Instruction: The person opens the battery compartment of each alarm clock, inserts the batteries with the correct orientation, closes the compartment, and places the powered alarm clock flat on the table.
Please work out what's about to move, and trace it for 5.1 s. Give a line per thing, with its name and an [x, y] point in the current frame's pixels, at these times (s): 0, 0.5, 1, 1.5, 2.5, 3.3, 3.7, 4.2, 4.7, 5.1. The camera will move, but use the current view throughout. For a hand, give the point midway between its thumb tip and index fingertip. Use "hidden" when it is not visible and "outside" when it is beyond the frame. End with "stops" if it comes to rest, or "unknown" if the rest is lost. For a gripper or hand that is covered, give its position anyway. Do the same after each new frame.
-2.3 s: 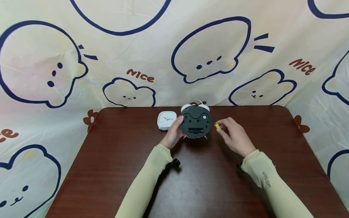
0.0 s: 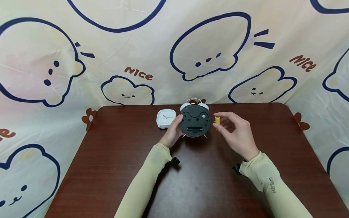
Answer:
yellow battery: [218, 121] [217, 123] [215, 124] [215, 125] [218, 123] [218, 118] [219, 117] [224, 115] stops
right hand: [212, 120] [211, 121] [211, 126] [210, 126] [213, 122] [215, 119] [213, 119] [217, 114] stops

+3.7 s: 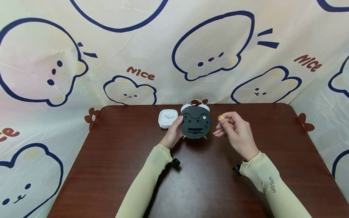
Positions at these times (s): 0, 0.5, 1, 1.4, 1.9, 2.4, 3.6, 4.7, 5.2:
yellow battery: [221, 117] [226, 116] [226, 116] [225, 115] [228, 115] [232, 111] [225, 116] [216, 125] [217, 123]
right hand: [216, 120] [219, 115] [220, 115] [219, 117] [219, 116] [224, 114] [217, 118] [208, 125] [209, 123]

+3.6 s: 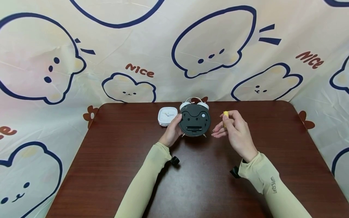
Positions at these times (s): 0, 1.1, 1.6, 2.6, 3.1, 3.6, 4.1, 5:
yellow battery: [226, 114] [216, 124] [218, 121] [218, 123] [216, 122] [205, 124] [196, 127] [193, 128]
right hand: [218, 116] [209, 123] [210, 121] [213, 121] [210, 122] [201, 126] [191, 128] [189, 131]

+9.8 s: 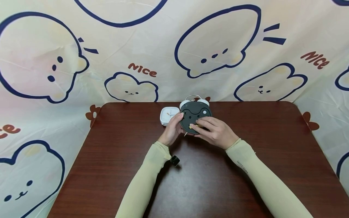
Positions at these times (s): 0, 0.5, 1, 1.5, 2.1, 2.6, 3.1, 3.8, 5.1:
dark battery compartment cover: [226, 128] [226, 128] [226, 128] [226, 128] [226, 129] [225, 129] [226, 124] [214, 120] [195, 130]
right hand: [190, 131] [195, 130] [216, 115] [226, 126] [227, 128] [226, 128] [226, 123] [213, 123] [193, 134]

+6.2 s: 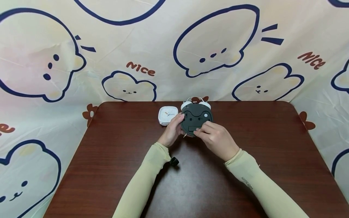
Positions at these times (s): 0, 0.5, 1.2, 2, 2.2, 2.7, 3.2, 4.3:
right hand: [192, 134] [193, 134] [193, 135] [191, 137] [191, 136] [190, 135] [191, 134] [198, 120]

